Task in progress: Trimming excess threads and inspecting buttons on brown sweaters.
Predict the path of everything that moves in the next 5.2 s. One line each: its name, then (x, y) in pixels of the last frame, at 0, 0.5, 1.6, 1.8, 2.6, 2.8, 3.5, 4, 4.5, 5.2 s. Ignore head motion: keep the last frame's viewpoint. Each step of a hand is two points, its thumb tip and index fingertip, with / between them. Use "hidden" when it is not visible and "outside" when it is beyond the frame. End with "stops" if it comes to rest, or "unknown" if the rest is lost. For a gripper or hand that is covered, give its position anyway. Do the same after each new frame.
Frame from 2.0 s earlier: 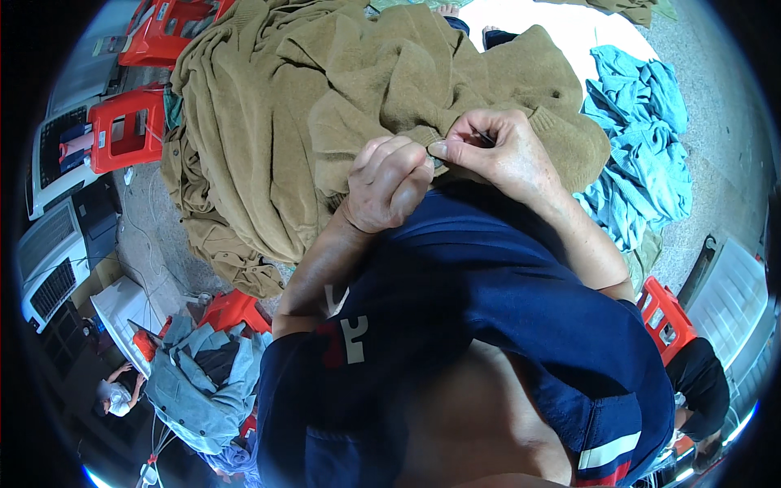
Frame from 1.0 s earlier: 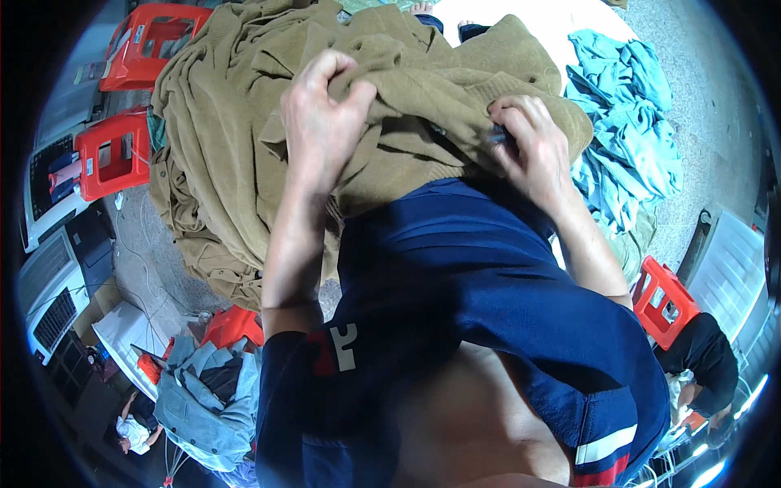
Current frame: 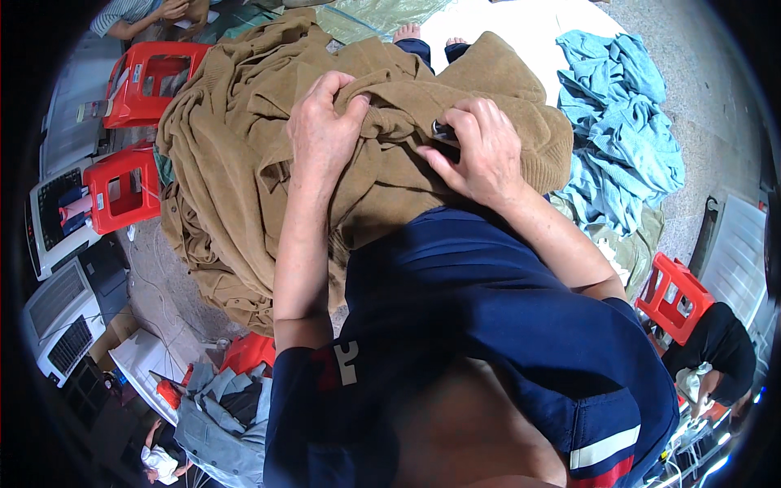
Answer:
brown buttoned cardigan: (409, 134) (383, 142) (369, 117) (366, 115) (366, 113) (369, 108) (396, 145) (415, 121) (419, 113) (423, 113)
black thread snips: (444, 133) (532, 92) (433, 183) (421, 194) (419, 175) (430, 162) (480, 95) (503, 128) (528, 135) (498, 158)
left hand: (362, 97)/(349, 87) (306, 143)/(297, 140) (369, 172)/(370, 164) (366, 154)/(376, 145) (385, 190)/(371, 172) (385, 184)/(370, 178) (298, 145)/(306, 140) (399, 177)/(393, 166) (470, 150)/(475, 162) (475, 154)/(475, 163)
right hand: (438, 144)/(450, 121) (501, 87)/(498, 75) (412, 173)/(395, 165) (409, 173)/(397, 166) (387, 183)/(391, 153) (396, 173)/(407, 155) (464, 120)/(458, 103) (497, 139)/(484, 133) (519, 142)/(513, 115) (506, 169)/(517, 159)

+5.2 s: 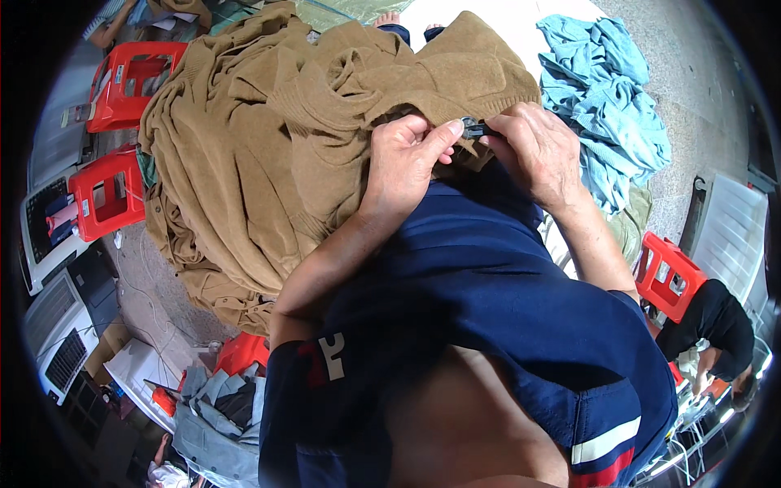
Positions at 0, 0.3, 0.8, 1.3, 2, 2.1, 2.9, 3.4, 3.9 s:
brown buttoned cardigan: (403, 88) (405, 86) (360, 104) (362, 127) (366, 86) (366, 87) (357, 82) (361, 83) (357, 98)
black thread snips: (481, 129) (504, 119) (514, 138) (545, 100) (389, 195) (389, 195) (384, 146) (386, 128) (387, 177)
left hand: (457, 127)/(457, 136) (458, 125)/(459, 134) (457, 136)/(460, 148) (323, 90)/(338, 63) (314, 109)/(333, 119) (314, 111)/(332, 121) (329, 171)/(335, 151) (350, 161)/(335, 135) (350, 165)/(348, 146)
right hand: (489, 140)/(500, 129) (495, 131)/(508, 112) (499, 137)/(492, 119) (532, 101)/(526, 88) (361, 145)/(356, 136) (361, 146)/(356, 139) (353, 157)/(355, 133) (360, 153)/(356, 133) (378, 163)/(382, 164)

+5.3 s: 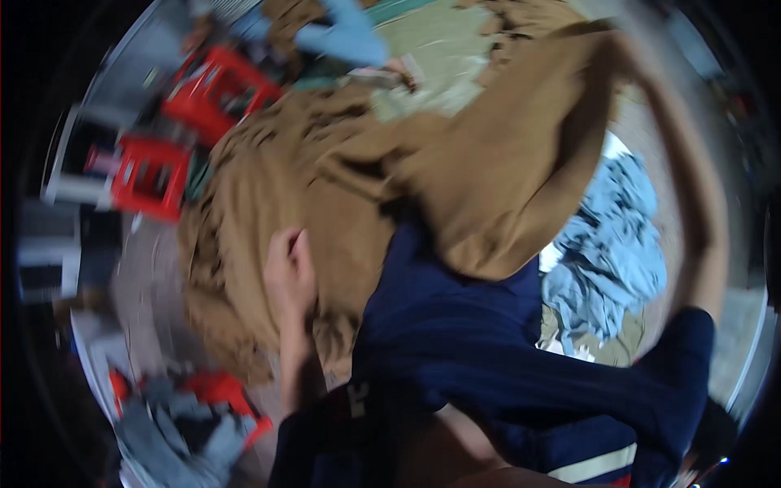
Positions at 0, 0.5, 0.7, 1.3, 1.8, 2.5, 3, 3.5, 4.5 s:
brown buttoned cardigan: (506, 165) (586, 134) stops
brown buttoned cardigan: (293, 207) (293, 207) (293, 207) (367, 243) (449, 237) (462, 251) (440, 251) (417, 230) (434, 266)
left hand: (306, 228)/(303, 224) (264, 241)/(245, 239) (298, 227)/(288, 225) (317, 224)/(302, 210) (376, 290)/(371, 289) (380, 227)/(396, 210) (297, 284)/(312, 268) (261, 113)/(260, 104) (362, 320)/(360, 310)
right hand: (574, 70)/(569, 74) (534, 81)/(527, 83) (526, 92)/(518, 93) (538, 207)/(517, 186) (616, 287)/(607, 264) (559, 236)/(560, 216) (562, 223)/(567, 221) (612, 230)/(615, 231) (583, 279)/(578, 270)

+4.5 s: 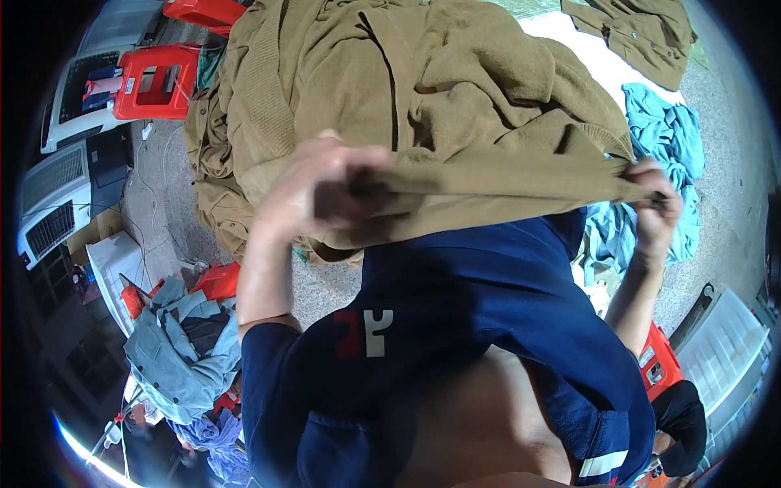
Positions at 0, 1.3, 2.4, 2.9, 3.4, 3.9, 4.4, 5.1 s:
brown buttoned cardigan: (476, 134) (487, 109) (485, 104) (598, 58) (575, 156) (487, 146) (478, 149) (482, 143)
black thread snips: hidden (646, 191) hidden hidden hidden hidden (598, 75) (623, 85)
left hand: (379, 196)/(378, 183) (339, 152)/(350, 120) (388, 144)/(386, 128) unknown
right hand: (634, 200)/(631, 188) (639, 185)/(646, 176) (698, 199)/(723, 191) unknown

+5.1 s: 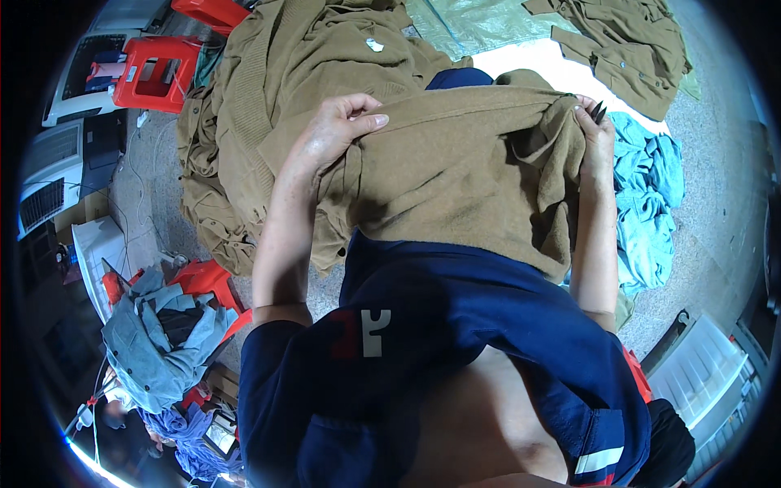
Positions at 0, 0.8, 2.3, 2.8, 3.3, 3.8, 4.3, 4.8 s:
brown buttoned cardigan: (451, 165) (458, 135) (472, 140) (466, 141) (448, 144) (459, 140) (453, 133) (456, 130)
black thread snips: (597, 115) (589, 138) (505, 156) (491, 168) (526, 148) (506, 205) (485, 172) (498, 167)
left hand: (386, 121)/(385, 118) (439, 69)/(443, 74) (468, 137)/(467, 130) (455, 134)/(459, 117) (358, 127)/(358, 122) (444, 117)/(445, 121) (463, 157)/(453, 138) (446, 157)/(445, 153)
right hand: (575, 107)/(572, 99) (569, 124)/(564, 106) (483, 134)/(493, 135) (481, 139)/(487, 140) (527, 160)/(531, 145) (500, 156)/(497, 144) (461, 150)/(470, 137) (467, 153)/(480, 152)

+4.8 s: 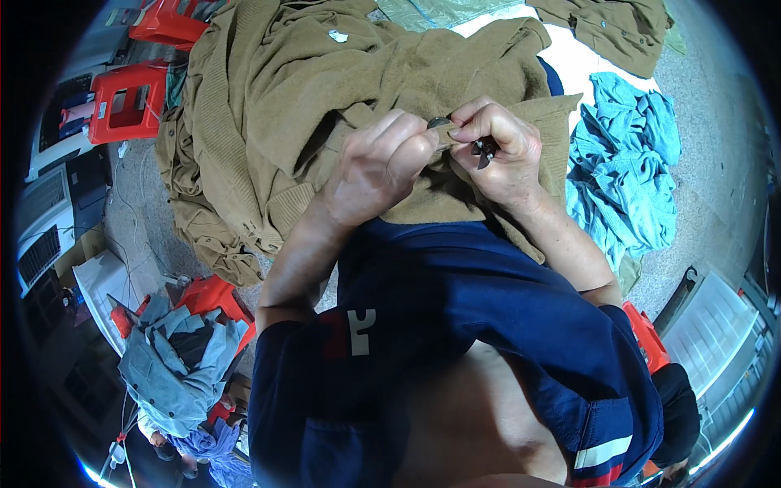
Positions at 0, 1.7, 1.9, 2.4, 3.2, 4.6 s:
brown buttoned cardigan: (433, 116) (438, 131) (443, 131) (440, 129) (433, 121) (437, 123)
black thread snips: (484, 150) (542, 94) (583, 109) (577, 100) (467, 156) (456, 166)
left hand: (426, 147)/(424, 144) (309, 112)/(311, 99) (359, 132)/(359, 121) (342, 85)/(335, 84) (416, 79)/(424, 84) (433, 120)/(428, 110)
right hand: (449, 139)/(462, 137) (541, 101)/(539, 86) (569, 106)/(567, 85) (560, 84)/(560, 68) (473, 108)/(473, 104) (442, 131)/(450, 130)

